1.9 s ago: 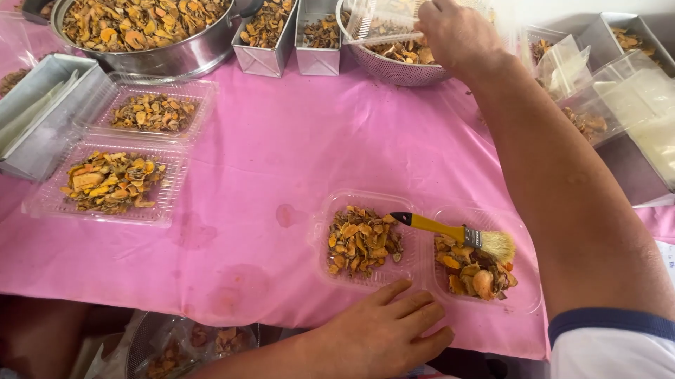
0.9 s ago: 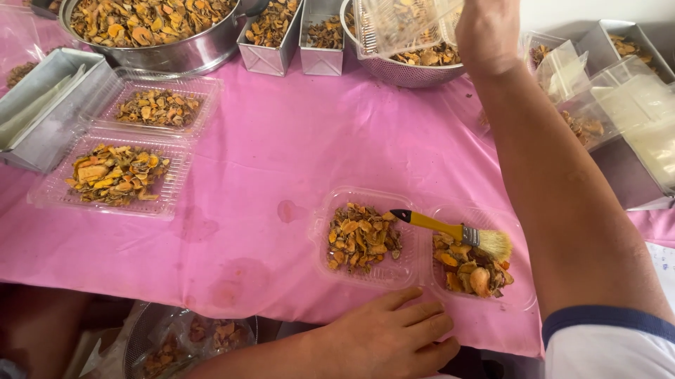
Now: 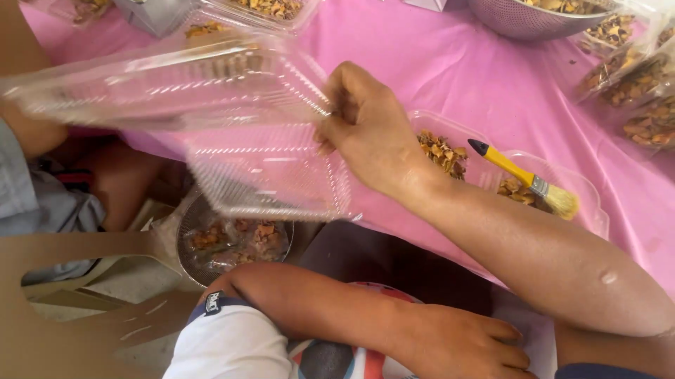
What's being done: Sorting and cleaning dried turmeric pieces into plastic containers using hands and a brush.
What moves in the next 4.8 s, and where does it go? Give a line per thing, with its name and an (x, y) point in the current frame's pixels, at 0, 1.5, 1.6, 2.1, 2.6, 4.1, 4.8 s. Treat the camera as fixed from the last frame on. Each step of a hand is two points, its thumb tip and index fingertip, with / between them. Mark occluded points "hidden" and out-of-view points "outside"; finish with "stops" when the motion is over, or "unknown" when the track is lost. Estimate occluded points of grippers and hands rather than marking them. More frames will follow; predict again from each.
clear rectangular clamshell container: (237, 124) (366, 99) (367, 86) stops
rounded clamshell container of turmeric: (490, 181) (490, 181) (490, 181) (490, 181) (490, 181) (490, 181) (572, 183)
yellow-handled brush: (524, 177) (524, 177) (524, 177) (524, 177) (524, 177) (595, 213) (600, 192)
left hand: (506, 377)/outside (505, 368)/(515, 375) (507, 368)/(518, 375) (504, 378)/(508, 376) outside (477, 230)/(520, 211) (390, 164)/(408, 130)
right hand: (323, 124)/(333, 113) (380, 143)/(363, 139) (372, 132)/(356, 131) (312, 258)/(296, 200) (274, 240)/(264, 224) (617, 239)/(602, 203) (616, 208)/(603, 194)

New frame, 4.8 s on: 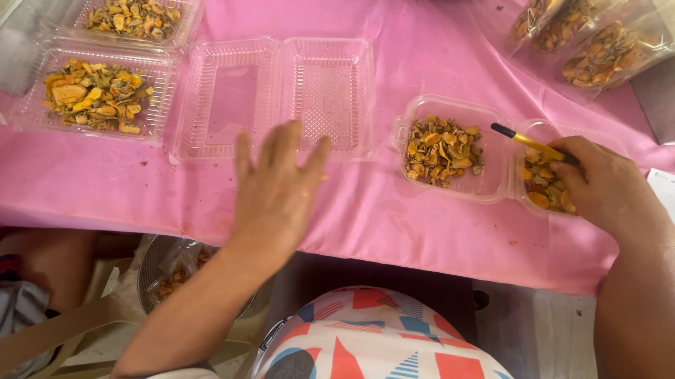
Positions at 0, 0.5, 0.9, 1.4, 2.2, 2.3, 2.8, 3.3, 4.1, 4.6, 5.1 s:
clear rectangular clamshell container: (276, 99) (286, 140) (283, 131) (314, 88) (371, 89) (379, 79) (427, 80) stops
rounded clamshell container of turmeric: (512, 158) (513, 159) (502, 171) (500, 190) (454, 226) (446, 228) (432, 189) (437, 200) stops
yellow-handled brush: (546, 151) (547, 152) (539, 167) (538, 187) (484, 229) (474, 230) (458, 184) (493, 195) (546, 79) (653, 75) (618, 63)
small dried turmeric piece: hidden hidden hidden hidden hidden hidden hidden hidden hidden (436, 90) (388, 42)
left hand: (322, 181)/(328, 142) (231, 218)/(267, 213) (235, 202)/(277, 185) (300, 157)/(316, 142) (365, 137)/(389, 119) (362, 136)/(381, 144) (426, 114)/(421, 121) (359, 178)/(369, 192) (383, 154)/(410, 162) (427, 89)/(427, 59) (388, 47)/(392, 18)
right hand: (565, 164)/(550, 151) (560, 166)/(549, 152) (561, 182)/(536, 158) (557, 196)/(528, 170) (500, 241)/(485, 209) (476, 256)/(474, 211) (480, 196)/(463, 176) (508, 207)/(489, 183) (508, 115)/(496, 103) (580, 77)/(599, 58) (576, 51)/(591, 44)

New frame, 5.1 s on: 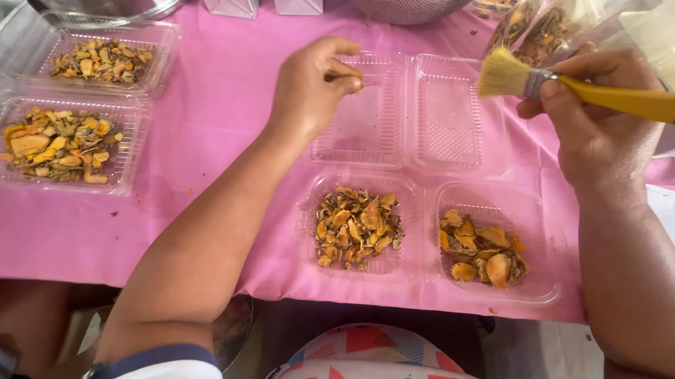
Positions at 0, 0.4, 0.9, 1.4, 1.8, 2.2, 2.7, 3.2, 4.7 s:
yellow-handled brush: (591, 93) (558, 110) (542, 119) (553, 120) (524, 198) (543, 137) (537, 124) (529, 129) (564, 115)
small dried turmeric piece: (359, 82) (351, 97) (341, 118) stops
round dried turmeric slice: (387, 200) (387, 200) (386, 203) (384, 205) (400, 179) (414, 148) (369, 130) (328, 114) (328, 114)
left hand: (361, 84)/(362, 56) (367, 123)/(369, 114) (347, 209)/(351, 223) (345, 199)/(351, 216) (398, 173)/(404, 170) (404, 145)/(408, 135) (324, 118)/(340, 122) (317, 212)/(340, 213) (379, 128)/(383, 114)
right hand: (547, 81)/(561, 74) (514, 98)/(524, 93) (498, 109)/(507, 101) (503, 111)/(512, 100) (492, 185)/(463, 198) (507, 138)/(506, 126) (508, 122)/(508, 115) (503, 126)/(504, 117) (528, 112)/(532, 111)

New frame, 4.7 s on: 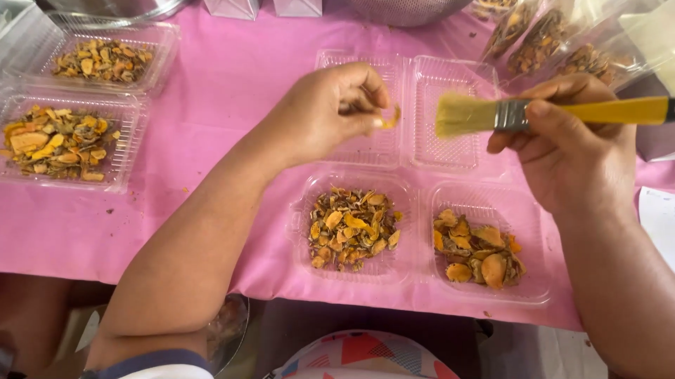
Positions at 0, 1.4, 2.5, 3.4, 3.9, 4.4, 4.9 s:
yellow-handled brush: (564, 114) (535, 137) (543, 143) (524, 161) (539, 157) (539, 164) (529, 190)
curved dried turmeric sliver: (390, 119) (347, 130) stops
small dried turmeric chip: hidden hidden hidden hidden hidden (377, 177) (393, 179)
left hand: (378, 127)/(381, 112) (357, 188)/(373, 193) (373, 104)/(376, 106) (342, 219)/(359, 232) (348, 193)/(350, 211) (372, 175)/(400, 161) (386, 188)/(414, 150)
right hand: (528, 111)/(532, 110) (503, 136)/(502, 121) (496, 131)/(508, 116) (468, 148)/(470, 137) (480, 145)/(483, 129) (505, 158)/(515, 139) (478, 199)/(478, 184)

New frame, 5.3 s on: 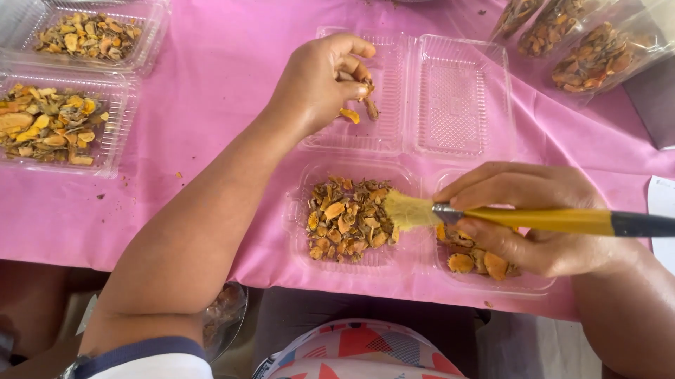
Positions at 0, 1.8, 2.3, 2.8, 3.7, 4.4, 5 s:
yellow-handled brush: (529, 219) (394, 239) (394, 239) (394, 239) (411, 243) (424, 243) (522, 161)
left hand: (365, 92)/(374, 55) (368, 104)/(373, 108) (367, 107)/(372, 107) (350, 89)/(357, 89) (339, 200)/(352, 217) (323, 209)/(334, 214) (321, 187)/(332, 199)

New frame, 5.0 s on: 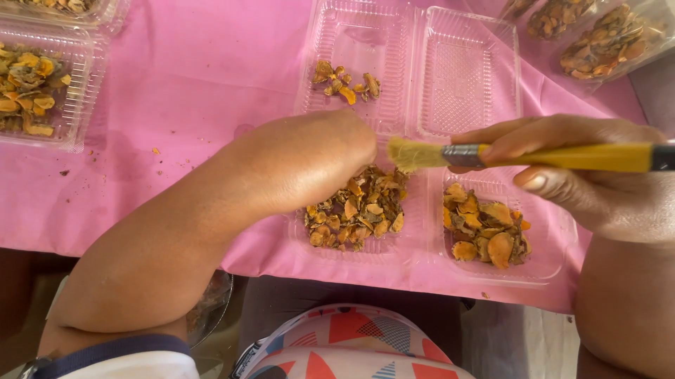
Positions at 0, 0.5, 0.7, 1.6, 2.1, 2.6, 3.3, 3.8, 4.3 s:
yellow-handled brush: (538, 156) (575, 167) (541, 180) (587, 109) (575, 107) (564, 114) (524, 139) (543, 135) (606, 163)
dried turmeric flake: hidden (383, 135) (399, 113) (357, 67) hidden hidden hidden hidden hidden
left hand: (314, 175)/(325, 189) (377, 150)/(378, 147) (394, 130)/(397, 123) (351, 101)/(355, 78) (362, 147)/(366, 154) (359, 212)/(369, 233) (348, 200)/(358, 202) (376, 157)/(346, 185) (352, 169)/(368, 183)
right hand: (524, 180)/(488, 153) (547, 164)/(519, 149) (506, 177)/(485, 165) (551, 93)/(529, 93) (549, 89)/(534, 89) (536, 94)/(519, 96) (480, 138)/(464, 137) (497, 138)/(477, 128) (597, 155)/(563, 138)

